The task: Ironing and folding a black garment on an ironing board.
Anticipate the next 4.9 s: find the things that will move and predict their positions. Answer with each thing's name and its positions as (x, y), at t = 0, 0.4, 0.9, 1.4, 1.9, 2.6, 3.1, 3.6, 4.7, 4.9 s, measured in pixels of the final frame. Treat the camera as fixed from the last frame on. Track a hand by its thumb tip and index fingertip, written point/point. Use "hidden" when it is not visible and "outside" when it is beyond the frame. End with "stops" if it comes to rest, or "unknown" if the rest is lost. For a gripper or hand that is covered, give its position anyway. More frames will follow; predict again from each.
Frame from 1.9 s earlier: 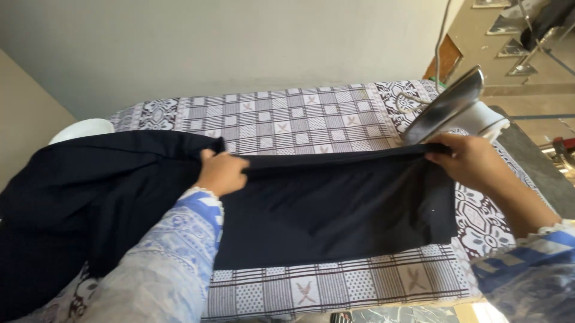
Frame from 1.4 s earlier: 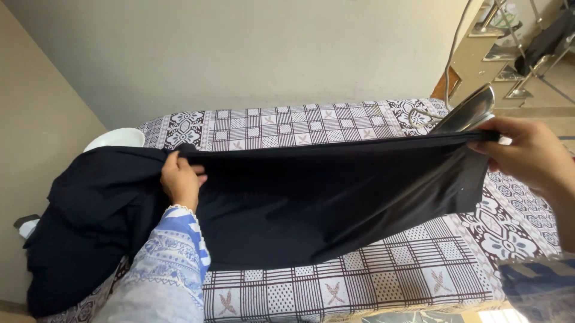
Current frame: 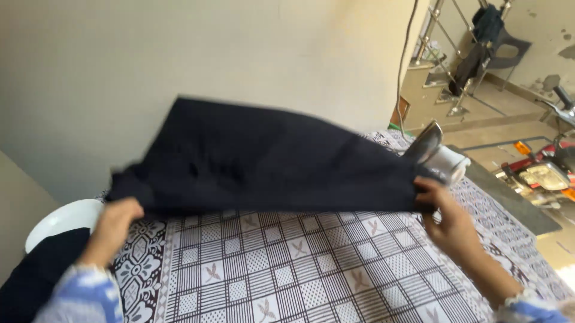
black trousers: (256, 163) (255, 238) (267, 234) (280, 229) (329, 221) (329, 234) (311, 240) (300, 241) (310, 231) (315, 235)
left hand: (134, 209)/(139, 214) (155, 293)/(146, 279) (392, 317)/(383, 277) (404, 284)/(399, 283) outside/(460, 303) (262, 274)/(271, 262) (200, 267)/(205, 266) (178, 313)/(175, 305) (479, 318)/(478, 296) (480, 315)/(479, 293)
right hand: (425, 212)/(421, 197) (414, 287)/(403, 270) (407, 229)/(411, 225) (414, 225)/(421, 222) (476, 248)/(485, 247) (361, 271)/(359, 251) (287, 305)/(288, 298) (324, 293)/(324, 280) (472, 258)/(481, 265) (472, 254)/(483, 251)

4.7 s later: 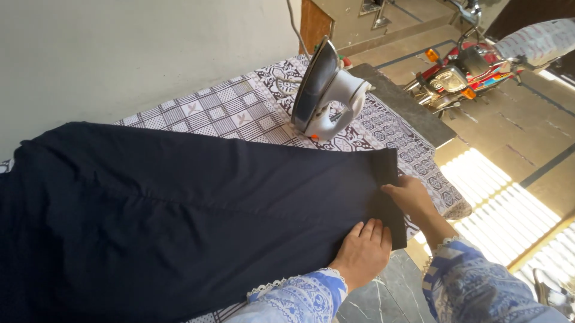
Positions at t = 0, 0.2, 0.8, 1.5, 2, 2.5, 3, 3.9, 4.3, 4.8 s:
black trousers: (180, 215) (185, 219) (190, 214) (167, 212) stops
white and silver clothes iron: (329, 94) (329, 94) (329, 94) (311, 93) (197, 237) (163, 218) (243, 206) (214, 174) (217, 146) (219, 140)
left hand: (384, 249)/(385, 228) (385, 245)/(385, 225) (325, 231)/(311, 199) (159, 255)/(130, 238) (72, 290)/(50, 279) (69, 254)/(53, 247) (138, 221)/(124, 206) (145, 214)/(115, 207) (165, 200)/(142, 190) (167, 200)/(145, 189)
right hand: (384, 187)/(394, 190) (384, 184)/(395, 176) (379, 146)/(408, 121) (305, 88)/(311, 90) (174, 257)/(172, 229) (128, 233)/(134, 202) (214, 210)/(226, 182) (184, 177)/(196, 150) (187, 147)/(198, 122) (193, 136)/(203, 117)

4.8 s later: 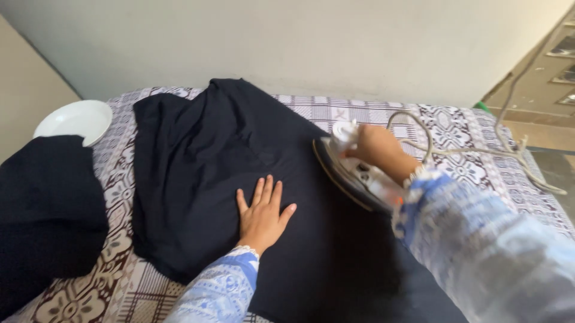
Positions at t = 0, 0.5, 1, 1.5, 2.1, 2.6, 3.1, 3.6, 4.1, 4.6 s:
black trousers: (279, 206) (279, 206) (279, 206) (279, 206) (279, 206) (279, 206) (295, 206) (303, 221) (280, 232) (273, 231)
white and silver clothes iron: (359, 169) (455, 252) (419, 148) (527, 185) (550, 193) (528, 205) stops
left hand: (292, 206)/(277, 182) (362, 220)/(347, 190) (376, 222)/(360, 191) (421, 250)/(408, 212) (426, 273)/(414, 233) outside/(312, 287) (181, 267)/(190, 240) (168, 270)/(180, 252) outside/(171, 305) (163, 245)/(141, 226)
right hand: (344, 157)/(362, 142) (432, 236)/(454, 216) (407, 129)/(432, 123) (534, 204)/(544, 197) outside outside outside outside outside (317, 262)/(324, 237)

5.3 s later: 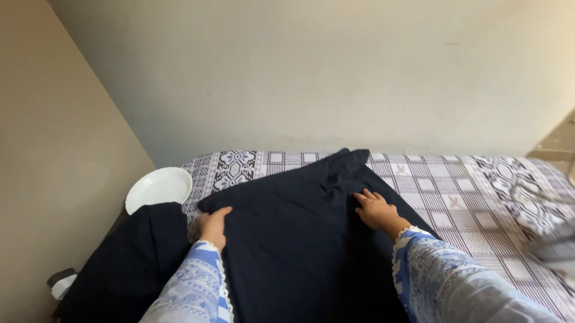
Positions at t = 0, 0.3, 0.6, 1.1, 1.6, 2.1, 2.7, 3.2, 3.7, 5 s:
black trousers: (301, 247) (297, 240) (289, 239) (326, 226) (321, 258) (349, 289) (360, 305) (362, 309) (367, 320) (322, 282)
left hand: (232, 208)/(215, 210) (206, 208)/(202, 206) (203, 203)/(202, 201) (224, 175)/(223, 169) (213, 220)/(213, 228) outside outside outside outside (308, 214)/(290, 192)
right hand: (356, 210)/(355, 193) (346, 180)/(352, 165) (348, 168)/(363, 166) (400, 127)/(403, 118) (398, 166)/(401, 173) (510, 322)/(524, 320) outside outside outside (364, 209)/(365, 185)

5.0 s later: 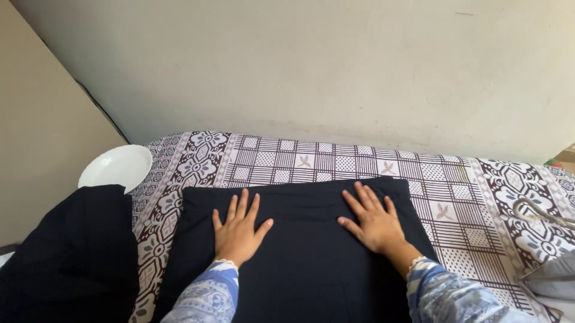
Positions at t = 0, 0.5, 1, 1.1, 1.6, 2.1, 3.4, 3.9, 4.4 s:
white and silver clothes iron: (553, 283) (553, 283) (553, 283) (553, 283) (553, 283) outside outside (378, 263) outside
left hand: (273, 223)/(257, 195) (277, 237)/(251, 208) outside outside outside outside/(447, 308) (294, 322)/(290, 292) (266, 317)/(260, 283) (305, 311)/(291, 276)
right hand: (341, 222)/(347, 191) (367, 228)/(397, 199) outside outside outside outside outside (355, 260)/(378, 236) outside

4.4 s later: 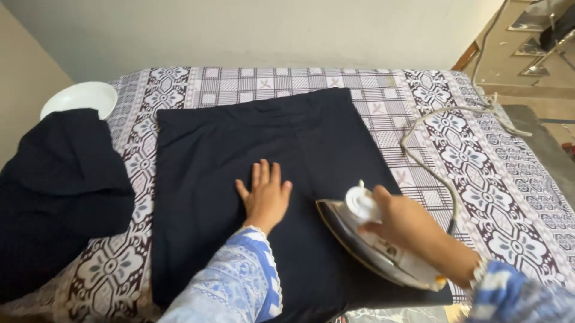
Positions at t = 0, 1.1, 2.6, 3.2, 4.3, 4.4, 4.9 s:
white and silver clothes iron: (379, 240) (433, 256) (260, 175) (228, 215) (195, 192) (196, 169) (246, 214)
left hand: (288, 184)/(274, 165) (305, 196)/(295, 172) (180, 236)/(165, 213) (163, 240)/(127, 223) (148, 251)/(110, 229) (151, 247)/(112, 227) (153, 228)/(133, 211)
right hand: (362, 227)/(377, 200) (421, 259)/(424, 223) (241, 179)/(248, 149) (209, 226)/(213, 190) (172, 200)/(178, 165) (176, 172)/(184, 143) (227, 215)/(240, 183)

